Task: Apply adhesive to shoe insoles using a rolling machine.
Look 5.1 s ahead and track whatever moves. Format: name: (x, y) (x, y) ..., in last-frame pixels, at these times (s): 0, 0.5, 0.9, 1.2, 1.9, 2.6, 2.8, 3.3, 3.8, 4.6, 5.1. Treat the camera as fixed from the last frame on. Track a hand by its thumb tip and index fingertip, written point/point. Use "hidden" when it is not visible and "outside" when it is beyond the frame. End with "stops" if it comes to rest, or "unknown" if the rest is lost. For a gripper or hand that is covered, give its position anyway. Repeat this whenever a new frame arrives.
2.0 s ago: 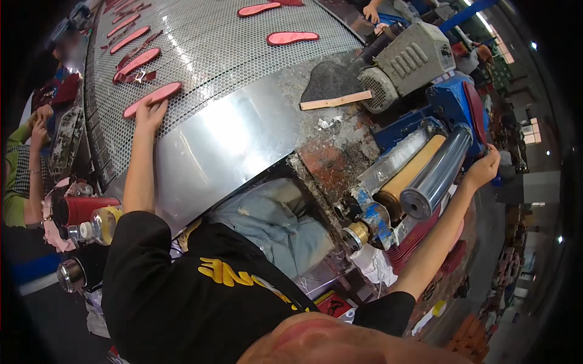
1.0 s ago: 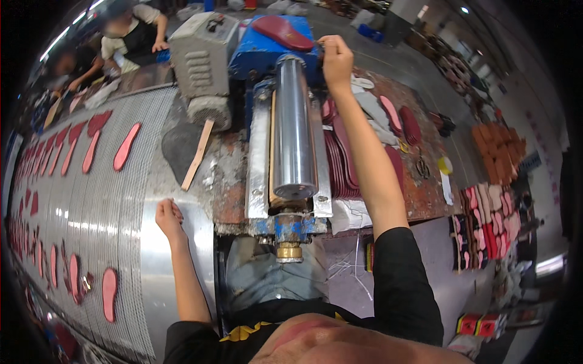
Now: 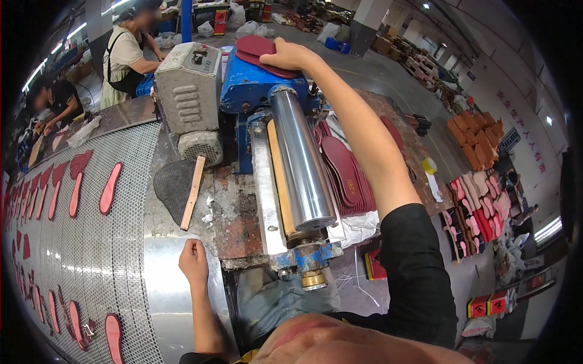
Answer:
maroon insole with pink underside: (261, 47) (267, 32) (341, 99) (331, 155) (193, 179) (124, 224) (135, 194) (127, 186) stops
maroon insole with pink underside: hidden hidden hidden hidden hidden hidden hidden (340, 168) (340, 168) (363, 145) (333, 165)
left hand: (199, 242)/(200, 246) (202, 239)/(202, 241) (199, 243)/(199, 239) (229, 191)/(224, 152) (172, 226)/(172, 194) (107, 235)/(115, 238) (120, 202)/(127, 206) (139, 215)/(136, 221) (142, 216)/(138, 221) (141, 214)/(138, 216) (241, 177)/(241, 135)
right hand: (261, 60)/(279, 46) (268, 54)/(280, 42) (366, 120)/(361, 102) (358, 156)/(347, 137) (312, 60)/(310, 59) (312, 60)/(309, 61) (311, 62)/(309, 62) (307, 60)/(306, 60) (313, 68)/(313, 67) (376, 159)/(377, 149) (333, 159)/(321, 139)

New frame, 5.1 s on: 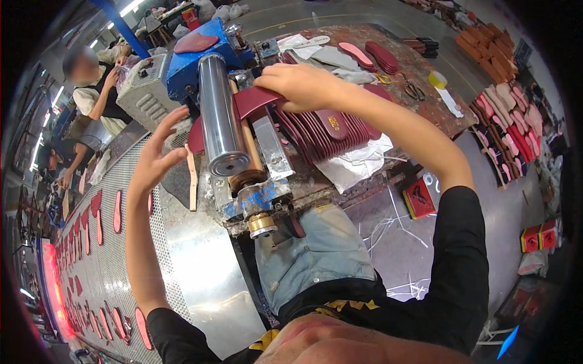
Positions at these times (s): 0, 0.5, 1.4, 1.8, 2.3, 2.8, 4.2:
maroon insole with pink underside: (248, 102) (186, 159) (169, 328) (164, 324) (146, 322) stops
maroon insole with pink underside: (196, 43) (196, 43) (196, 43) (196, 43) (196, 43) (170, 40) (139, 230)
left hand: (186, 150)/(183, 116) (192, 199)/(180, 166) (167, 325)/(167, 321) (167, 317)/(169, 313) (189, 219)/(196, 222) (200, 217)/(204, 220) (142, 241)/(154, 236)
right hand: (287, 97)/(262, 83) (227, 18)/(232, 22) (228, 16)/(231, 26) (231, 13)/(233, 21) (225, 21)/(238, 26) (210, 39)/(214, 18) (222, 24)/(229, 26)

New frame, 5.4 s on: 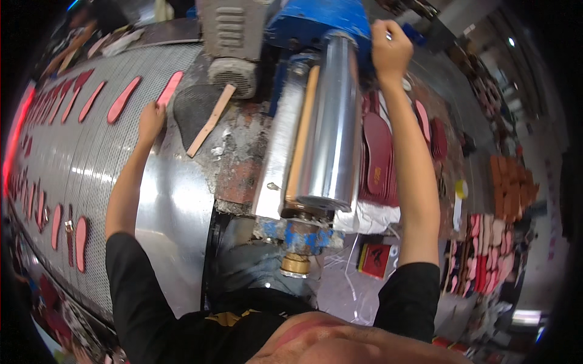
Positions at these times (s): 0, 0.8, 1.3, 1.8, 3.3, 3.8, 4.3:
maroon insole with pink underside: (169, 90) (153, 97) stops
maroon insole with pink underside: (377, 155) (377, 135) (383, 146) (260, 121) (100, 259) stops
left hand: (163, 104)/(157, 108) (173, 129)/(167, 134) (224, 89)/(230, 70) (226, 150)/(241, 99) (139, 201)/(145, 203) (190, 176)/(193, 185) (204, 184)/(202, 187)
right hand: (378, 21)/(377, 26) (378, 157)/(397, 147) (388, 160)/(388, 127) (373, 16)/(375, 24) (384, 19)/(379, 27) (382, 20)/(377, 32) (375, 19)/(369, 28)

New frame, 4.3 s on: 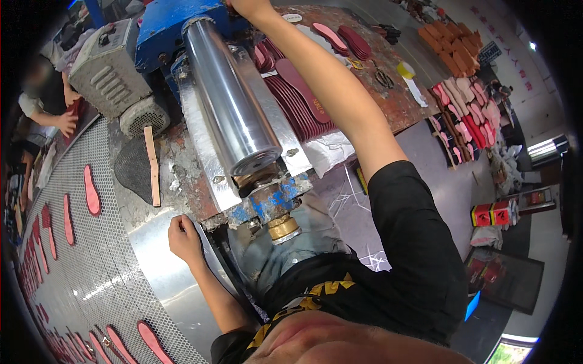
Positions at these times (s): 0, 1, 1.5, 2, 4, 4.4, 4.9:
stack of maroon and pink insoles: (267, 53) (260, 45) (276, 42) (314, 24) (291, 262) (285, 264) (315, 272)
left hand: (184, 217)/(185, 221) (183, 215)/(180, 212) (189, 216)/(185, 214) (181, 217)/(182, 221) (276, 248)/(262, 242) (245, 261)/(256, 249) (310, 282)/(297, 264)
right hand: outside (254, 47)/(257, 49) (263, 36)/(259, 43) (339, 34)/(328, 35) (295, 259)/(283, 259) (307, 280)/(284, 261) (321, 279)/(301, 260)

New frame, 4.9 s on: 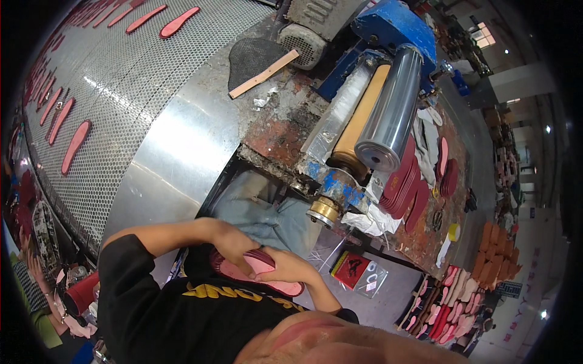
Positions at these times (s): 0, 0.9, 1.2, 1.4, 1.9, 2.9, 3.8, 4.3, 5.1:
stack of maroon and pink insoles: (258, 271) (253, 277) (250, 261) (288, 273) (432, 279) (424, 28) (411, 24) stops
maroon insole with pink underside: hidden hidden hidden hidden hidden hidden (342, 102) (174, 85) (185, 22)
left hand: (255, 271)/(256, 250) (252, 268)/(247, 271) (245, 254)/(246, 255) (275, 277)/(299, 250) (389, 314)/(422, 334) (219, 131)/(212, 140) (288, 105)/(330, 70) (151, 89)/(168, 92) (159, 38)/(159, 46)
right hand: (259, 279)/(260, 252) (315, 293)/(283, 272) (301, 296)/(264, 287) (328, 282)/(287, 280) (453, 305)/(446, 271) (433, 9)/(444, 18) (447, 66)/(454, 59) (416, 12)/(425, 13) (412, 13)/(421, 11)

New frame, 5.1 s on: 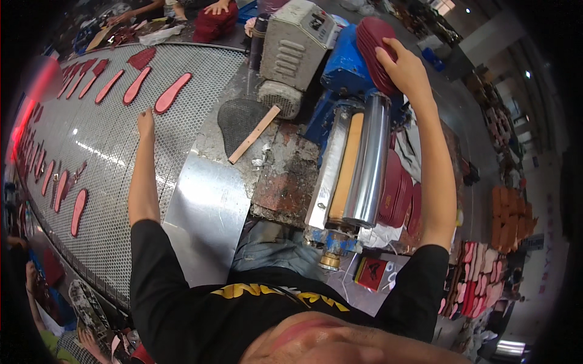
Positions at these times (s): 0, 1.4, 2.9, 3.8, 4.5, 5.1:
maroon insole with pink underside: hidden (412, 195) (105, 209) (125, 214) stops
small bunch of maroon insoles: hidden hidden (414, 206) (411, 195) (392, 196) (393, 192)
left hand: (151, 106)/(153, 112) (296, 155)/(302, 132) (107, 215)/(111, 210) (214, 175)/(216, 175) (222, 179)/(221, 178) (223, 179)/(221, 177)
right hand: (381, 50)/(388, 41) (412, 212)/(420, 185) (398, 190)/(410, 189) (415, 202)/(417, 199) (384, 201)/(410, 198) (392, 198)/(403, 198)

